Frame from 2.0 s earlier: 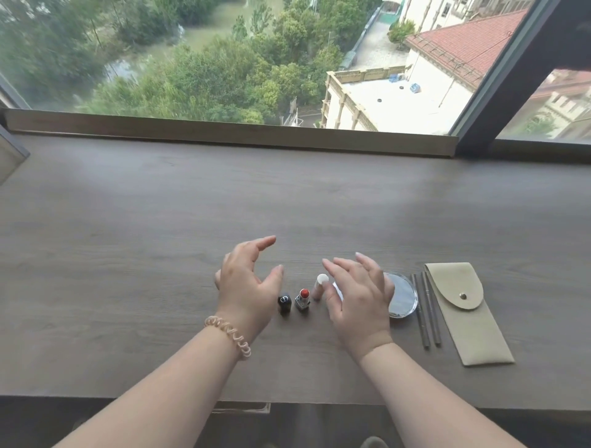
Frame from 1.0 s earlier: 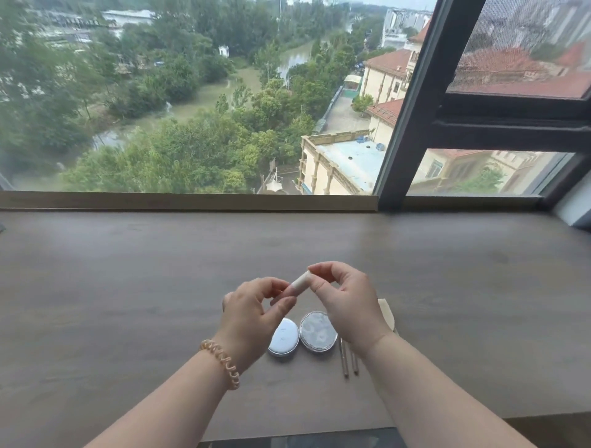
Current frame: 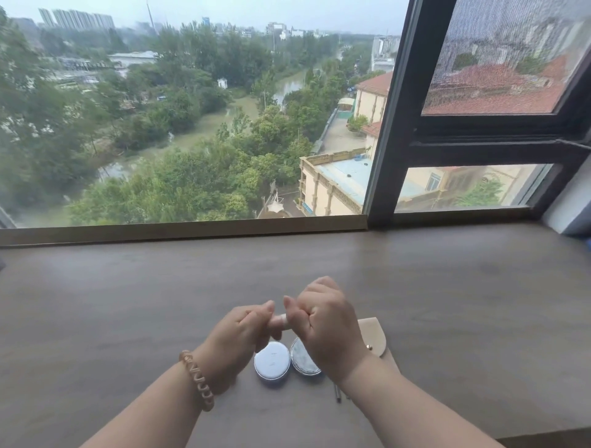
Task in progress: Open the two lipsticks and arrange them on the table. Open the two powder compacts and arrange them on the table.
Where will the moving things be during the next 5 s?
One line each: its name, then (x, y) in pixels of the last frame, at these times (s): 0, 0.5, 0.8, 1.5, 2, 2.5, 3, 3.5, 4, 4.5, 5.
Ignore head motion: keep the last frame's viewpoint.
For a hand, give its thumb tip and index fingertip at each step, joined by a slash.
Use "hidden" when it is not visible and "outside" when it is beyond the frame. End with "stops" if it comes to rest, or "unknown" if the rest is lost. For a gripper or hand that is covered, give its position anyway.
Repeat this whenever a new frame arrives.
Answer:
pink lip gloss tube: (272, 324) (266, 307) (269, 308) (268, 311) (263, 315) (252, 318) (210, 334) (227, 379) (239, 378) (238, 380) hidden
white lip gloss cap with applicator: (283, 321) (285, 299) (284, 304) (282, 309) (278, 313) (289, 315) (275, 331) (247, 353) (241, 362) stops
matte silver compact with white puff: (272, 361) (272, 361) (272, 361) (272, 361) (272, 361) (272, 361) (272, 361) (272, 361) (272, 361) (272, 361) (278, 329)
left hand: (274, 302)/(282, 337) (266, 289)/(284, 317) (277, 291)/(268, 317) (273, 294)/(269, 315) (267, 292)/(264, 324) (247, 299)/(251, 322) (207, 325)/(222, 333) (236, 386)/(229, 384) (242, 373)/(239, 372) (244, 378)/(234, 379) (250, 348)/(228, 324)
right hand: (289, 291)/(301, 325) (282, 295)/(289, 297) (286, 292)/(291, 310) (281, 295)/(292, 317) (274, 309)/(285, 321) (287, 316)/(292, 311) (269, 337)/(272, 332) (245, 353)/(248, 351) (236, 363)/(241, 358) (267, 380)/(260, 336) (269, 350)/(268, 309)

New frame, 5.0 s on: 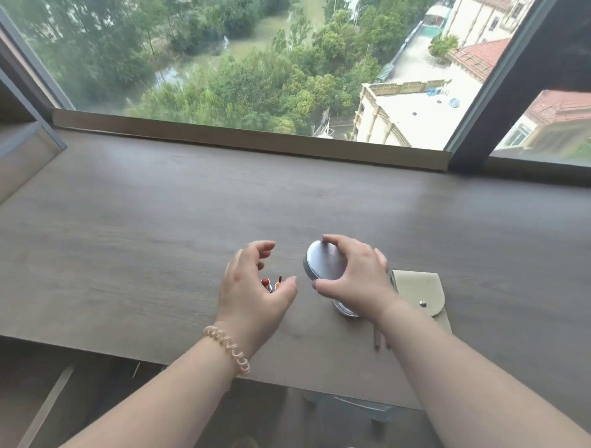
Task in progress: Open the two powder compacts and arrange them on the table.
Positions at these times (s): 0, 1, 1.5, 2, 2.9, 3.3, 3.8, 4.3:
matte silver compact with white puff: (325, 261) (365, 216) (356, 213) (360, 226) (356, 267) (330, 295) (313, 304) (314, 304)
shiny silver compact with black puff: (346, 308) (346, 308) (346, 308) (346, 308) (346, 308) (346, 308) (346, 308) (354, 292)
left hand: (296, 276)/(275, 244) (388, 242)/(367, 208) (370, 231)/(370, 197) (362, 245)/(383, 219) (354, 284)/(357, 276) (328, 311)/(331, 302) (311, 316)/(300, 304) (314, 310)/(299, 314)
right hand: (316, 282)/(320, 238) (383, 232)/(360, 215) (379, 213)/(364, 185) (390, 192)/(381, 187) (380, 209)/(374, 226) (347, 256)/(347, 250) (356, 302)/(359, 272) (348, 308)/(359, 264)

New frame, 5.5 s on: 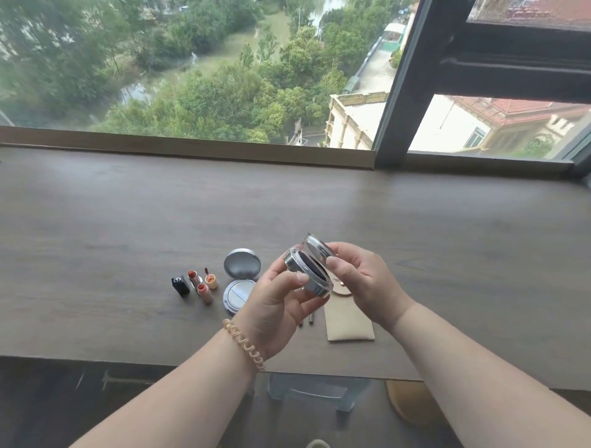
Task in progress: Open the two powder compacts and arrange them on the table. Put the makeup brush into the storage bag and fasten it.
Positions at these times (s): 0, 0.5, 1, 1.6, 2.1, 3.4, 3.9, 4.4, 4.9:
shiny silver compact with black puff: (308, 269) (268, 292) (261, 284) (260, 279) (265, 283) (279, 284) stops
brown makeup pencil: (311, 318) (311, 318) (311, 318) (311, 318) (311, 318) (311, 318) (299, 277) (322, 251) (382, 247)
brown pencil cap: hidden hidden hidden hidden hidden hidden hidden (299, 265) (339, 267)
left hand: (314, 278)/(322, 254) (287, 304)/(291, 306) (281, 309)/(269, 316) (279, 306)/(269, 327) (276, 312)/(269, 324) (276, 301)/(278, 301) (277, 291)/(280, 288) (320, 263)/(316, 266) (355, 259)/(346, 278)
right hand: (324, 261)/(309, 253) (295, 253)/(292, 269) (287, 254)/(289, 266) (286, 257)/(282, 263) (290, 252)/(287, 262) (302, 302)/(316, 305) (318, 291)/(326, 303) (350, 247)/(353, 249) (367, 230)/(358, 247)

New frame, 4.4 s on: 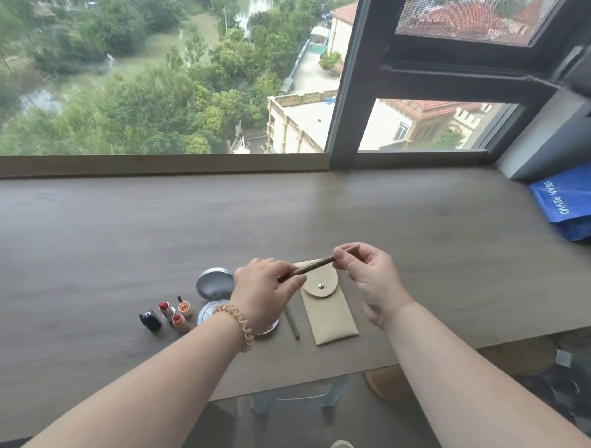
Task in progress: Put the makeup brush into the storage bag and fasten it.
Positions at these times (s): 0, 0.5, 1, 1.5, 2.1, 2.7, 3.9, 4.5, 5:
brown makeup pencil: (319, 264) (379, 252) (380, 253) (305, 285) (315, 288) stops
brown makeup pencil: (292, 322) (292, 322) (292, 322) (292, 322) (285, 297) (314, 281) (339, 252) (366, 243) (366, 246)
brown pencil cap: (284, 277) (321, 272) (295, 295) (273, 314) (277, 319) (282, 323) (288, 317) stops
left hand: (305, 271)/(300, 275) (339, 263)/(332, 282) (282, 289)/(277, 315) (286, 306)/(276, 303) (277, 306)/(269, 310) (298, 315)/(284, 309) (311, 275)/(307, 291) (311, 271)/(296, 295) (289, 291)/(289, 305)
right hand: (332, 252)/(336, 254) (342, 232)/(338, 250) (347, 258)/(342, 246) (293, 325)/(289, 287) (309, 324)/(305, 331) (317, 301)/(314, 303) (319, 242)/(319, 253) (360, 235)/(364, 241) (340, 248)/(337, 247)

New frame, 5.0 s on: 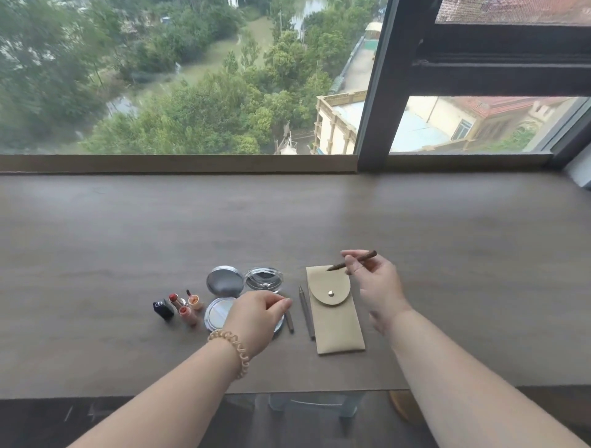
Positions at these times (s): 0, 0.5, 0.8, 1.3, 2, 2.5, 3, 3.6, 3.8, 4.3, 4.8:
brown makeup pencil: (352, 260) (297, 300) (297, 301) (303, 298) (317, 297) stops
beige snap pouch: (334, 309) (334, 309) (334, 309) (334, 309) (334, 309) (334, 309) (333, 304) (350, 280) (364, 285) (388, 293) (379, 328)
left hand: (288, 297)/(287, 311) (283, 312)/(280, 317) (288, 325)/(281, 325) (297, 321)/(290, 325) (304, 309)/(293, 312) (302, 316)/(297, 317) (315, 311)/(315, 308) (344, 285)/(320, 267) (373, 283)/(369, 268) (389, 290)/(390, 274) (391, 332)/(384, 311)
right hand: (344, 257)/(340, 256) (295, 357)/(300, 326) (293, 344)/(303, 322) (300, 345)/(300, 319) (346, 325)/(352, 304) (335, 306)/(334, 299) (331, 301)/(332, 292) (362, 263)/(359, 270) (372, 260)/(372, 268) (387, 264)/(381, 272) (400, 220)/(402, 221)

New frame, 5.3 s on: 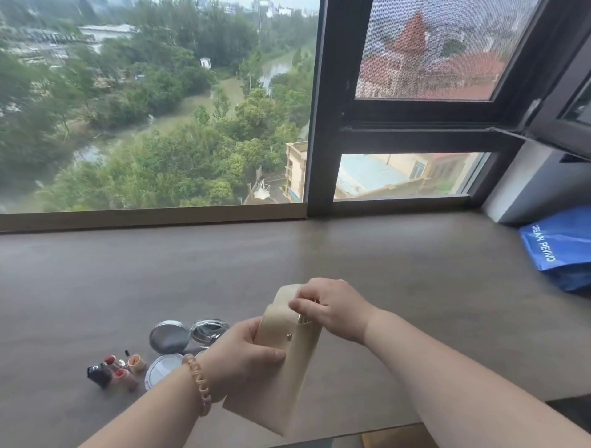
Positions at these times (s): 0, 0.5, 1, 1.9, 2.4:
beige snap pouch: (278, 361) (280, 364) (280, 366) (296, 375) (299, 390)
bunch of makeup brushes: (304, 318) (309, 332) (310, 327) (310, 306) (298, 338)
left hand: (286, 359)/(292, 334) (289, 361)/(297, 347) (290, 368)/(294, 349) (303, 380)/(303, 362) (294, 388)/(286, 381)
right hand: (291, 302)/(300, 313) (307, 338)/(306, 332) (312, 327)/(311, 319) (337, 272)/(346, 273) (314, 348)/(309, 330)

